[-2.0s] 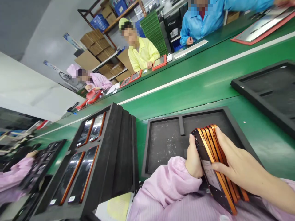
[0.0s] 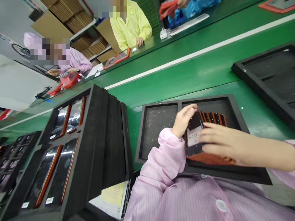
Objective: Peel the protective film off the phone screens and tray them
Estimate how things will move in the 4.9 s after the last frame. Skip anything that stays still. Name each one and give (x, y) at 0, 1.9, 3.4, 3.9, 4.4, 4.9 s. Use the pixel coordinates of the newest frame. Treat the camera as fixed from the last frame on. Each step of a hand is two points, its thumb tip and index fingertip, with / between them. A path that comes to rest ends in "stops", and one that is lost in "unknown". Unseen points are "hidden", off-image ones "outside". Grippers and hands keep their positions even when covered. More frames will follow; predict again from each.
stack of orange-edged phones: (206, 136) (229, 157) (228, 156) (225, 158) (223, 154) (217, 143)
left hand: (194, 106)/(198, 107) (206, 146)/(212, 146) unknown
right hand: (210, 151)/(201, 152) (248, 205)/(234, 151) (249, 198)/(233, 149) (230, 184)/(227, 146) (242, 183)/(228, 140) (223, 168)/(236, 148)

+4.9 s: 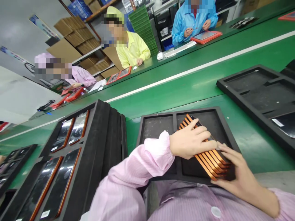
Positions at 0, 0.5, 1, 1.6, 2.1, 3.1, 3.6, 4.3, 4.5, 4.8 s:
stack of orange-edged phones: (205, 150) (197, 148) (204, 161) (201, 157) (201, 157) (201, 159) (201, 157) (203, 160) (204, 160) (206, 158)
left hand: (201, 149)/(213, 148) (187, 137)/(190, 125) (189, 130)/(190, 131) (190, 142)/(190, 128) (192, 141)/(191, 129) (196, 142)/(191, 131) (192, 151)/(189, 127) (201, 150)/(186, 125) (197, 152)/(186, 141) (223, 196)/(206, 173)
right hand: (212, 174)/(218, 154) (201, 125)/(197, 117) (193, 136)/(192, 133) (201, 138)/(192, 130) (198, 139)/(192, 131) (196, 142)/(194, 133) (203, 147)/(193, 129) (197, 147)/(198, 127) (201, 148)/(204, 130) (191, 149)/(196, 125)

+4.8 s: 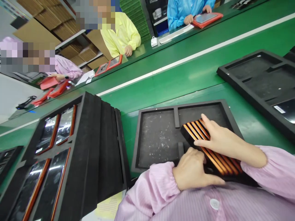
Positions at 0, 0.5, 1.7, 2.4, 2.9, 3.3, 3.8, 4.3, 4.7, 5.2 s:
stack of orange-edged phones: (210, 149) (209, 135) (213, 161) (207, 159) (187, 162) (186, 168) (207, 167) (199, 169) (196, 161) (198, 165)
orange-edged phone: hidden hidden hidden hidden (207, 150) (190, 113) (189, 111) stops
left hand: (228, 186)/(209, 164) (204, 147)/(192, 132) (224, 177)/(204, 140) unknown
right hand: (193, 141)/(197, 116) (198, 126)/(188, 109) unknown

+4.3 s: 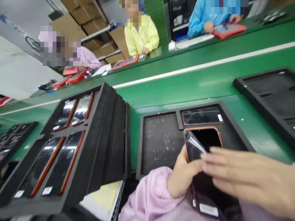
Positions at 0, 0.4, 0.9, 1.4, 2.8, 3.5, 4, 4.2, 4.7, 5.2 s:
stack of orange-edged phones: (208, 172) (205, 164) (207, 168) (189, 164) (206, 172) (206, 168) (184, 160) (173, 158) (207, 173) (203, 171)
orange-edged phone: hidden hidden hidden (208, 126) (219, 133) stops
orange-edged phone: hidden hidden hidden hidden hidden hidden (212, 148) (222, 131) (222, 159) (222, 159)
right hand: (233, 186)/(214, 184) (224, 151)/(203, 162) (200, 138)/(207, 142) (209, 117)/(202, 116) (239, 213)/(219, 201) (200, 138)/(209, 144) (203, 133)/(202, 134) (217, 129)/(213, 129) (210, 129)/(203, 131) unknown

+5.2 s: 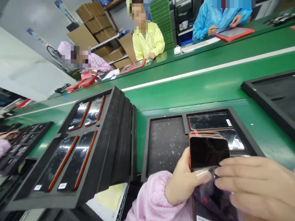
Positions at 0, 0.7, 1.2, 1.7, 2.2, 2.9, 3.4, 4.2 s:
stack of orange-edged phones: (211, 175) (195, 167) (168, 163) (148, 177) (157, 174) (177, 172) (177, 169) (142, 165)
orange-edged phone: hidden hidden (172, 159) (161, 128) (160, 125) (164, 124) stops
left hand: (216, 175)/(204, 150) (182, 148)/(185, 146) (156, 148)/(161, 143) (140, 170)/(141, 158) (152, 166)/(152, 148) (173, 171)/(173, 150) (165, 151)/(172, 141) (134, 160)/(128, 152)

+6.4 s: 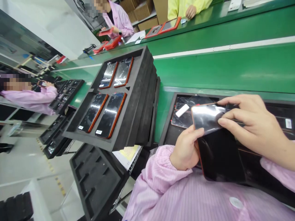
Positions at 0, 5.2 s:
left hand: (208, 128)/(210, 122) (186, 145)/(186, 138)

